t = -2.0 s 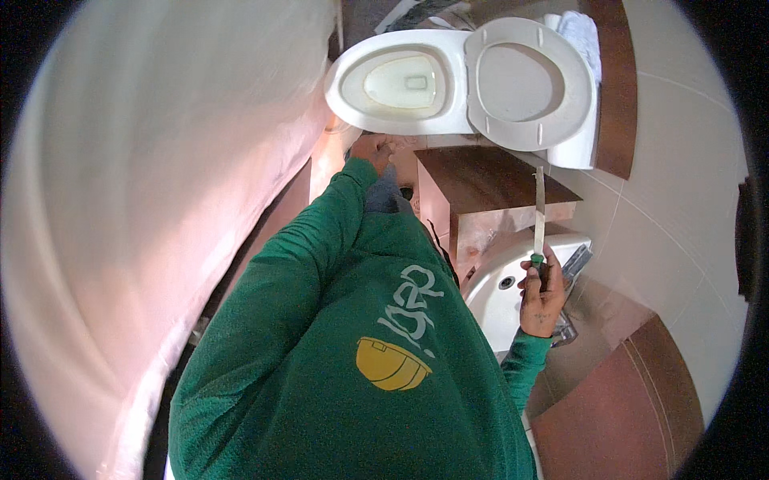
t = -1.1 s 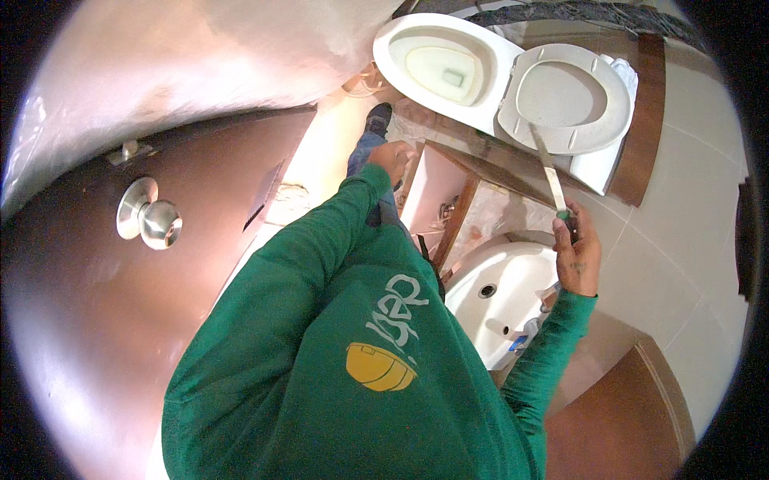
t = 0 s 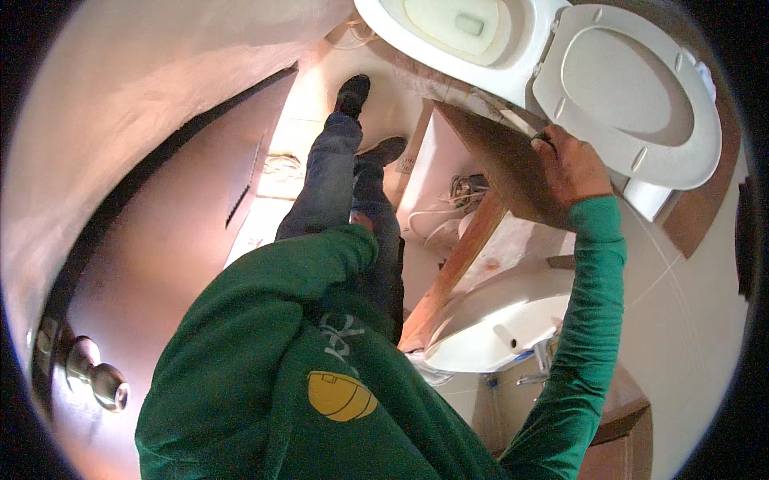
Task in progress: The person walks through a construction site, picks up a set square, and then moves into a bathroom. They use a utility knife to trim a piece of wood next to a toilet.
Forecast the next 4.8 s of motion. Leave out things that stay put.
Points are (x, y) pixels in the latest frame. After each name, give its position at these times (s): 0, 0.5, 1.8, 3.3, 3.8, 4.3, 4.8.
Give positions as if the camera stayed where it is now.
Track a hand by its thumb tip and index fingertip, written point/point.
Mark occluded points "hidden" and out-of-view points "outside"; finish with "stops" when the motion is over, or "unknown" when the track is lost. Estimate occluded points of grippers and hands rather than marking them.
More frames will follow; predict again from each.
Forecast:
long flat blade with green-black handle: (520, 124) (556, 166) (472, 103) (449, 102) stops
left hand: (386, 233)/(381, 231) (361, 273)/(357, 272) (434, 116)/(439, 123) (436, 95)/(448, 115) (437, 98)/(447, 115) (437, 103)/(445, 113) (439, 106)/(447, 112)
right hand: (542, 143)/(550, 141) (581, 207)/(586, 192) (488, 111)/(485, 98) (464, 107)/(462, 100) (468, 109)/(467, 103) (461, 104)/(463, 101) (458, 101)/(463, 97)

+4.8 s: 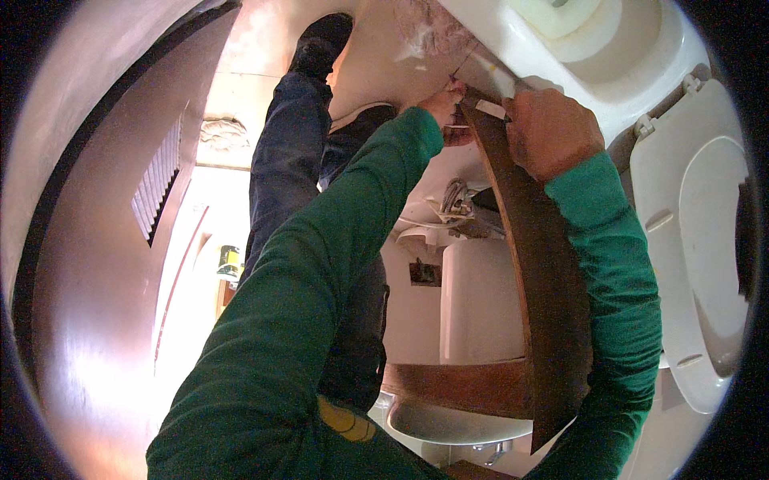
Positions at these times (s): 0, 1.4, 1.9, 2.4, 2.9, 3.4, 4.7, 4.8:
long flat blade with green-black handle: (495, 110) (496, 116) (495, 114) (503, 124) (507, 121) (491, 131) (523, 131) (566, 138)
left hand: (461, 89)/(470, 99) (461, 101)/(471, 109) (461, 98)/(472, 106) (464, 103)/(473, 112) (466, 104)/(477, 116) (464, 107)/(475, 117) (458, 100)/(472, 121) (458, 99)/(467, 122)
right hand: (514, 122)/(523, 114) (514, 121)/(522, 109) (515, 119)/(521, 103) (519, 131)/(526, 122) (533, 139)/(536, 119) (510, 153)/(518, 140) (557, 157)/(565, 148) (604, 171)/(604, 155)

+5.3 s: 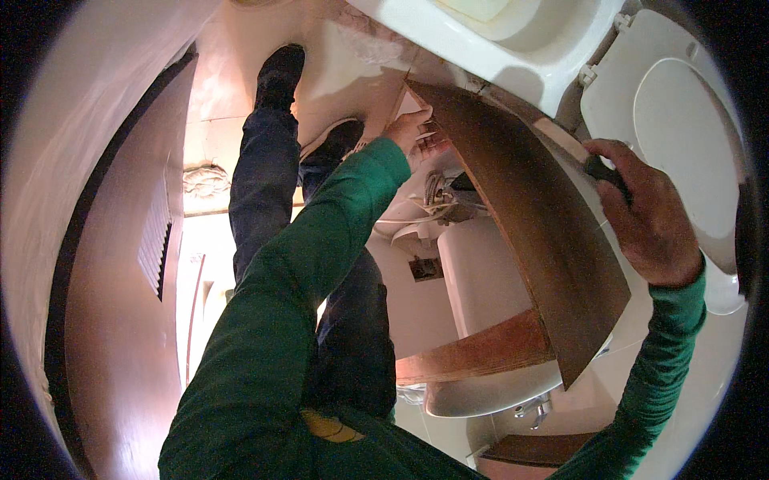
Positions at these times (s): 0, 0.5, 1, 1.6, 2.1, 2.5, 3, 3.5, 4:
long flat blade with green-black handle: (562, 139) (489, 126) (466, 115) (457, 132) (473, 123) (483, 126) (471, 127) (478, 123) (464, 136)
left hand: (430, 107)/(436, 114) (425, 107)/(435, 115) (427, 109)/(439, 117) (427, 118)/(445, 125) (424, 111)/(448, 126) (429, 110)/(449, 126) (426, 117)/(445, 128) (435, 116)/(448, 135) (430, 120)/(444, 129)
right hand: (607, 185)/(598, 151) (524, 145)/(513, 127) (494, 122)/(490, 109) (488, 147)/(482, 136) (512, 142)/(499, 119) (517, 141)/(505, 119) (500, 142)/(499, 127) (518, 139)/(509, 119) (493, 151)/(486, 137)

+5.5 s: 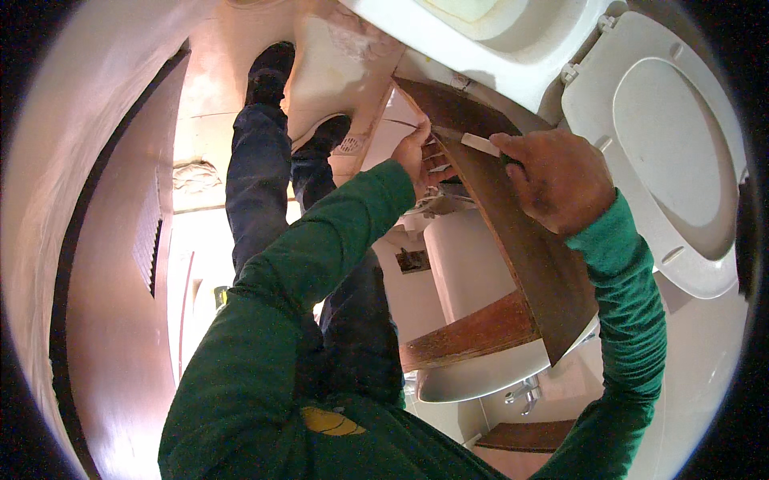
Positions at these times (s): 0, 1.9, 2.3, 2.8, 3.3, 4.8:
long flat blade with green-black handle: (483, 145) (478, 140) (464, 150) (480, 154) (475, 157) (504, 171)
left hand: (422, 120)/(445, 135) (429, 123)/(439, 137) (424, 130)/(436, 138) (431, 125)/(443, 137) (430, 130)/(441, 136) (449, 148)/(454, 153)
right hand: (520, 168)/(504, 140) (512, 161)/(500, 133) (487, 171)/(487, 158) (502, 175)/(506, 160) (505, 181)/(495, 157) (547, 206)/(535, 171)

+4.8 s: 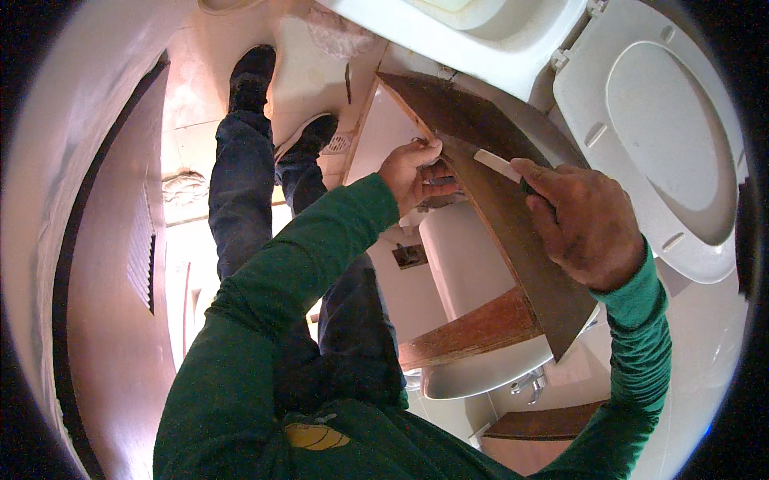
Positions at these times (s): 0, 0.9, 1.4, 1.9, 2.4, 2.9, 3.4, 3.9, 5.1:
long flat blade with green-black handle: (499, 166) (482, 179) (498, 186) (503, 192) (500, 202) (517, 214) (510, 211) (514, 219) (533, 234)
left hand: (439, 142)/(445, 147) (430, 147)/(443, 153) (444, 153)/(452, 158) (443, 156)/(457, 165) (446, 163)/(459, 172) (459, 170)/(469, 178) (454, 173)/(465, 180) (453, 173)/(462, 179) (466, 179)/(472, 184)
right hand: (544, 199)/(530, 164) (516, 207)/(507, 181) (538, 220)/(528, 187) (536, 227)/(526, 191) (538, 234)/(525, 200) (560, 254)/(549, 216) (553, 244)/(536, 211) (554, 246)/(542, 217) (568, 256)/(551, 231)

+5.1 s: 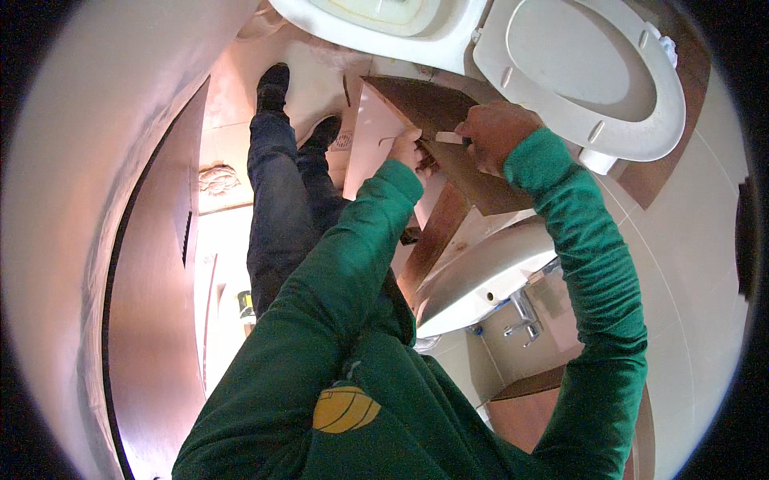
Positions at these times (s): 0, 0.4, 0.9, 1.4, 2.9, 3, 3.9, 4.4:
long flat blade with green-black handle: (451, 138) (446, 145) (459, 148) (463, 152) (474, 159) (477, 163) (477, 168) (490, 175)
left hand: (418, 129)/(424, 134) (415, 137)/(422, 139) (417, 135)/(424, 138) (421, 139)/(425, 147) (430, 140)/(434, 146) (431, 142)/(435, 148) (429, 143)/(433, 147) (441, 143)/(440, 151)
right hand: (481, 148)/(468, 137) (475, 154)/(460, 139) (488, 159)/(477, 147) (492, 164)/(482, 149) (501, 164)/(493, 153) (504, 170)/(496, 158) (501, 175)/(492, 163) (518, 191)/(508, 173)

